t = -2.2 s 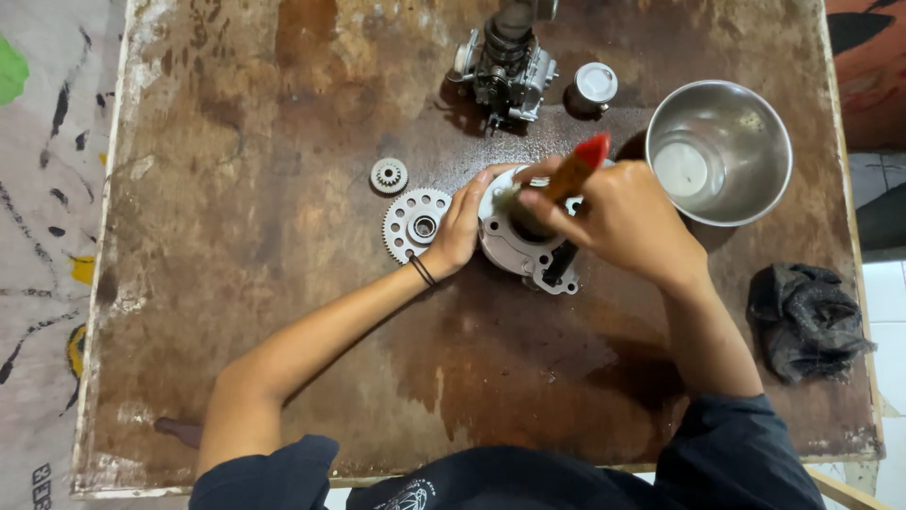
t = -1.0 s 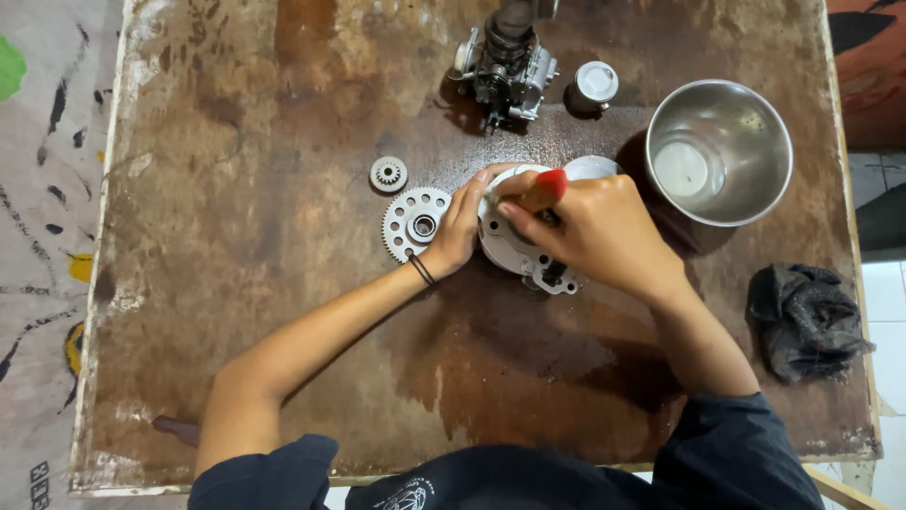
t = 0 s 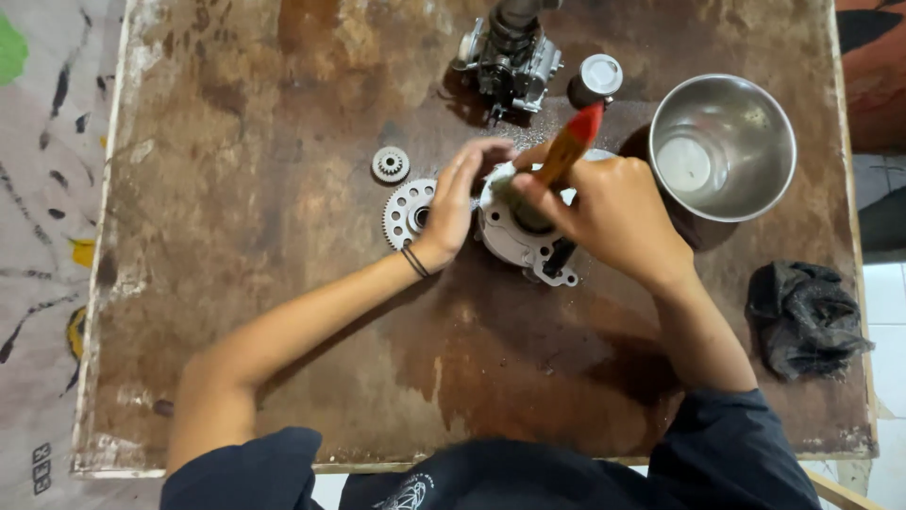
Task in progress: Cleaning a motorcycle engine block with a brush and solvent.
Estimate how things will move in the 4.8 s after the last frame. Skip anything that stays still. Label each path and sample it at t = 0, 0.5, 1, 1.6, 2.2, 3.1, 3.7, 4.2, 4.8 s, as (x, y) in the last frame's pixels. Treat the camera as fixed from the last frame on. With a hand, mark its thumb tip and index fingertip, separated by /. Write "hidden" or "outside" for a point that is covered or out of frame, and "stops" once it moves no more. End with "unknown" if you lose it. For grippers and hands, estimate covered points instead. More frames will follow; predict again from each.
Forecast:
wooden paintbrush with red tip: (555, 166) (560, 151) (569, 107) (534, 150) (509, 196) (517, 204) (537, 196) (548, 181) (563, 153)
left hand: (474, 152)/(507, 147) outside (689, 489)/(718, 485) outside outside outside outside (454, 253)/(465, 242) (515, 301)/(485, 166)
right hand: (517, 185)/(522, 166) (528, 172)/(538, 151) (541, 124)/(545, 114) (502, 166)/(511, 150) (481, 218)/(490, 201) (497, 214)/(513, 200) (506, 219)/(522, 201) (514, 212)/(528, 193) (532, 175)/(551, 157)

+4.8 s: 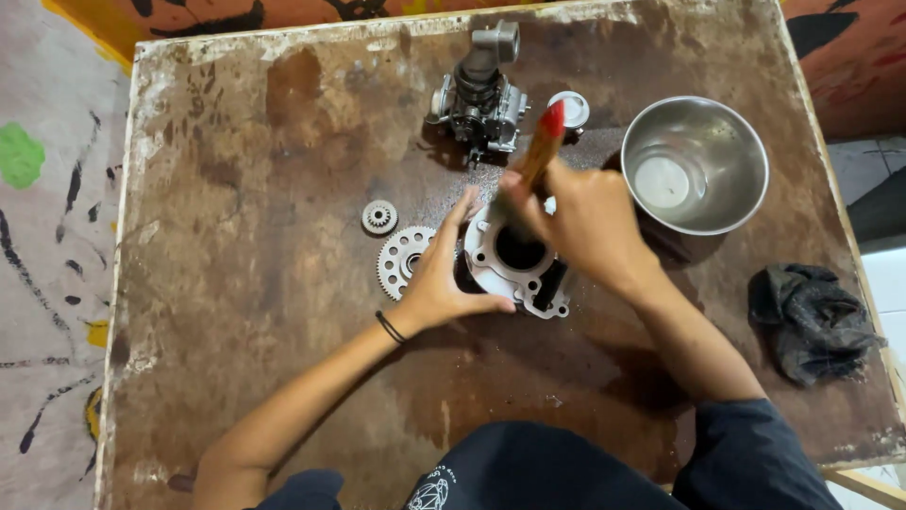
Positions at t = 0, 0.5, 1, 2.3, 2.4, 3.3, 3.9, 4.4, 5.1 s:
wooden paintbrush with red tip: (532, 167) (517, 190) (522, 183) (517, 173) (521, 161) (527, 196) (544, 207) (541, 199) (560, 238)
left hand: (511, 310)/(466, 188) (520, 309)/(459, 210) (518, 308)/(467, 213) stops
right hand: (506, 190)/(522, 172) (501, 201)/(504, 184) (499, 210)/(499, 193) (491, 193)/(509, 178) (492, 182)/(509, 169) (497, 210)/(502, 199) (517, 232)/(513, 216) (514, 205)/(533, 205) (533, 242)/(547, 237)

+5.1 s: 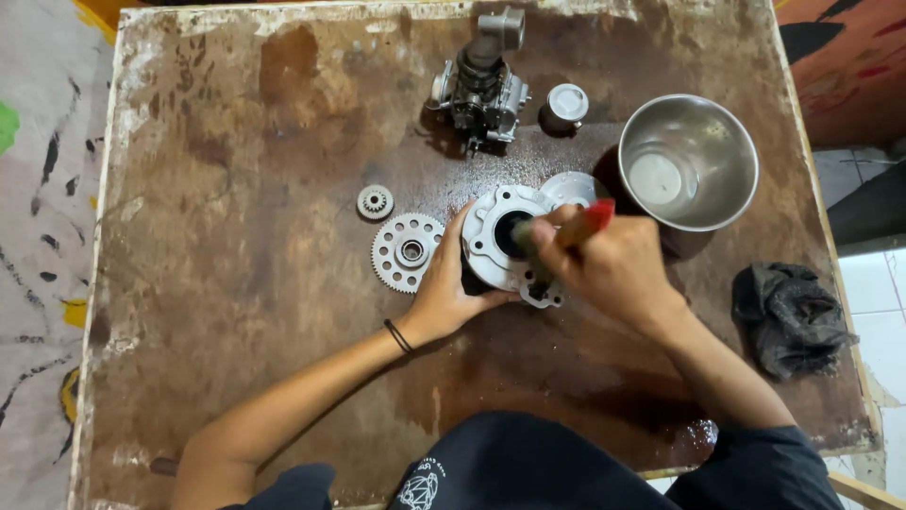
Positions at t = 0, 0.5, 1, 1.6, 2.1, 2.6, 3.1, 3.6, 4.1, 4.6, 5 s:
wooden paintbrush with red tip: (563, 231) (556, 262) (582, 203) (590, 202) (573, 228) (581, 246) (597, 226) (570, 219) (534, 248) (513, 236) (479, 228)
left hand: (518, 298)/(472, 198) (516, 298)/(471, 198) (518, 298)/(470, 197) (516, 301)/(488, 218) (515, 301)/(490, 217) (513, 300)/(487, 218) (514, 302)/(489, 218) (516, 301)/(490, 217) (515, 303)/(492, 216) (510, 303)/(463, 201) (510, 299)/(489, 226)
right hand: (536, 233)/(549, 230) (532, 244)/(560, 246) (551, 223)/(571, 224) (555, 216)/(576, 222) (549, 228)/(572, 235) (555, 253)/(567, 256) (566, 228)/(575, 235) (542, 225)/(550, 229) (504, 233)/(511, 226) (487, 239)/(493, 238) (453, 235)/(464, 225)

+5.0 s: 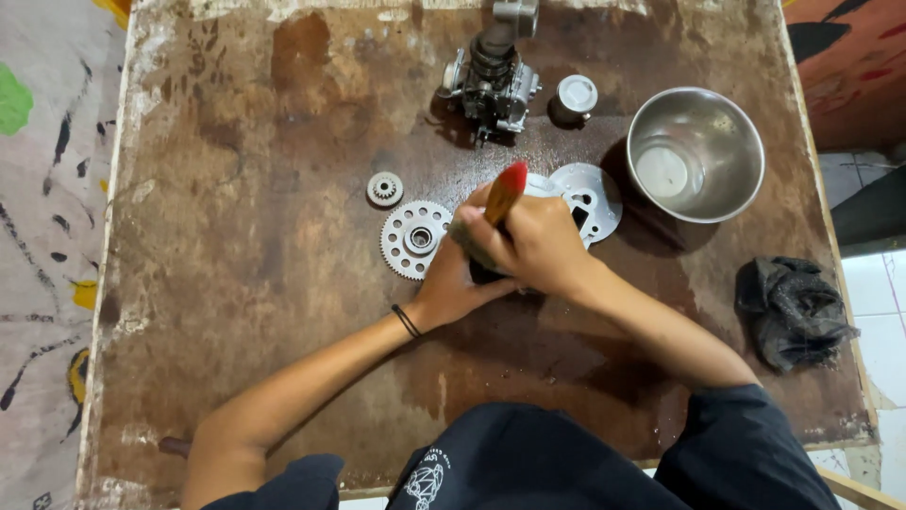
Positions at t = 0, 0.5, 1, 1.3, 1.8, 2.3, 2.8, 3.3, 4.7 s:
wooden paintbrush with red tip: (493, 213) (535, 230) (564, 178) (555, 186) (595, 200) (543, 180) (541, 211) (564, 197) (565, 187)
left hand: (519, 287)/(500, 215) (523, 290)/(480, 189) (524, 287)/(480, 187) (524, 289)/(481, 187) (529, 289)/(483, 188) (523, 290)/(479, 192) (526, 288)/(497, 202) stops
right hand: (467, 219)/(478, 209) (505, 237)/(521, 235) (534, 204)/(554, 200) (524, 202)/(537, 196) (538, 191)/(542, 179) (516, 200)/(530, 193) (520, 225)/(541, 211) (561, 197)/(555, 198) (569, 183)/(553, 194)

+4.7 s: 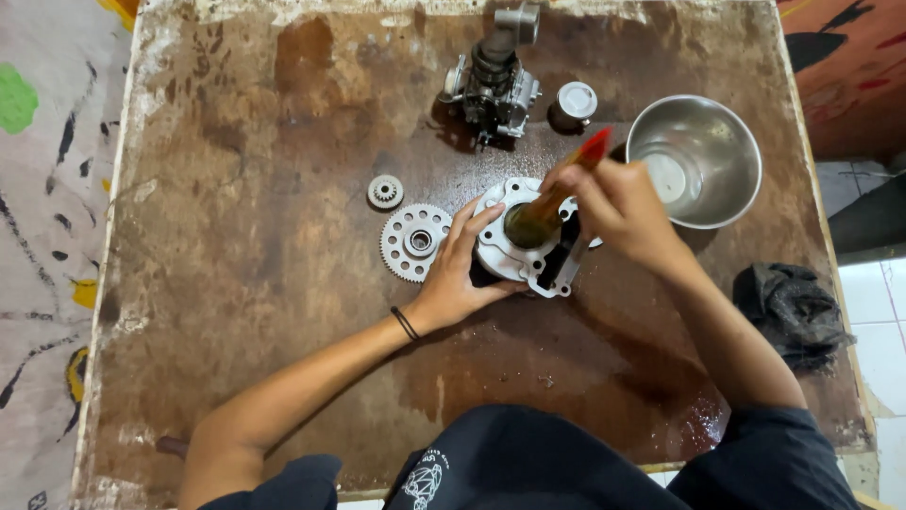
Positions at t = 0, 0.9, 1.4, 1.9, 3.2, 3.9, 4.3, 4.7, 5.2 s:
wooden paintbrush with red tip: (561, 186) (562, 217) (573, 222) (551, 178) (531, 187) (512, 155) (498, 187) (506, 163) (518, 154)
left hand: (522, 290)/(497, 205) (522, 292)/(495, 207) (525, 288)/(472, 184) (524, 289)/(476, 189) (522, 293)/(478, 192) (525, 289)/(477, 191) (525, 286)/(484, 187) stops
right hand: (565, 181)/(549, 193) (560, 227)/(561, 211) (527, 223)/(539, 207) (513, 197)/(529, 188) (497, 199)/(522, 188) (485, 182)/(513, 164) (475, 203)/(495, 183) (477, 189)/(495, 177) (490, 168)/(509, 155)

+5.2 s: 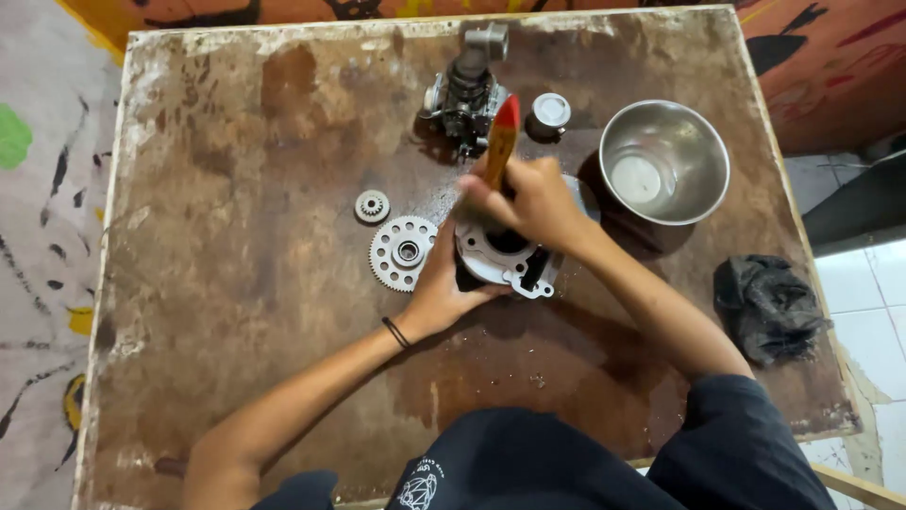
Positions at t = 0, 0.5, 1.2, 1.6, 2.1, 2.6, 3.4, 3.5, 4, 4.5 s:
wooden paintbrush with red tip: (494, 163) (511, 142) (492, 176) (499, 162) (500, 165) (485, 194) (511, 186) (500, 213) (508, 161) (499, 186)
right hand: (468, 177)/(485, 164) (478, 168)/(494, 158) (468, 186)/(485, 180) (471, 180)/(480, 175) (472, 181)/(490, 177) (464, 213)/(490, 202) (479, 200)/(491, 184) (474, 217)/(480, 199) (471, 188)/(486, 171) (466, 211)/(480, 195)

